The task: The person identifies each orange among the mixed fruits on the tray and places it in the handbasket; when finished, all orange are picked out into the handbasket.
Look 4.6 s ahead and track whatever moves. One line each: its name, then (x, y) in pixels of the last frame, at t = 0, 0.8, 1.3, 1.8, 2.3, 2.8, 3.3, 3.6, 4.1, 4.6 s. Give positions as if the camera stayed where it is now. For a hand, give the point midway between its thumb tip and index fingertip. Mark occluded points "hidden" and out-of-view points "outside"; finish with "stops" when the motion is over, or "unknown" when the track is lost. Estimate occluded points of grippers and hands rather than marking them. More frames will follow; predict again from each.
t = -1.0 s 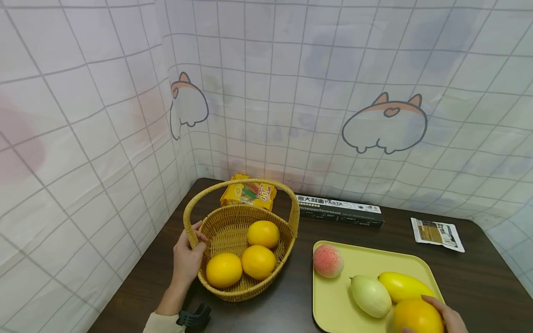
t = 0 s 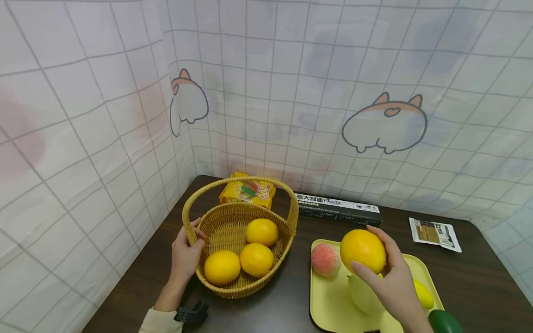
orange: (363, 253) (307, 246) (281, 239) (261, 239) (251, 238) (240, 238) (235, 235) (236, 236) (231, 237) (238, 223)
right hand: (356, 239) (300, 235) (274, 230) (258, 231) (249, 230) (237, 229) (232, 226) (233, 227) (234, 229) (238, 229)

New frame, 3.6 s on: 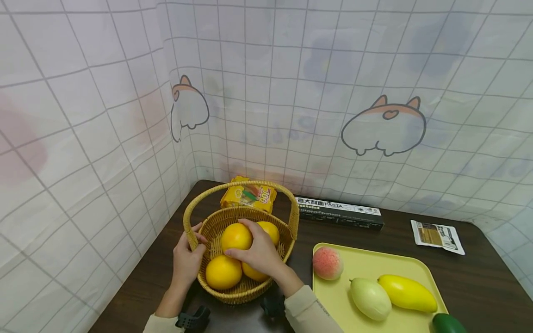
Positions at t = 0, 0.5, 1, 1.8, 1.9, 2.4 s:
orange: (236, 240) (232, 241) (239, 227) stops
right hand: (234, 231) (235, 232) (239, 233) (256, 245) (260, 244) unknown

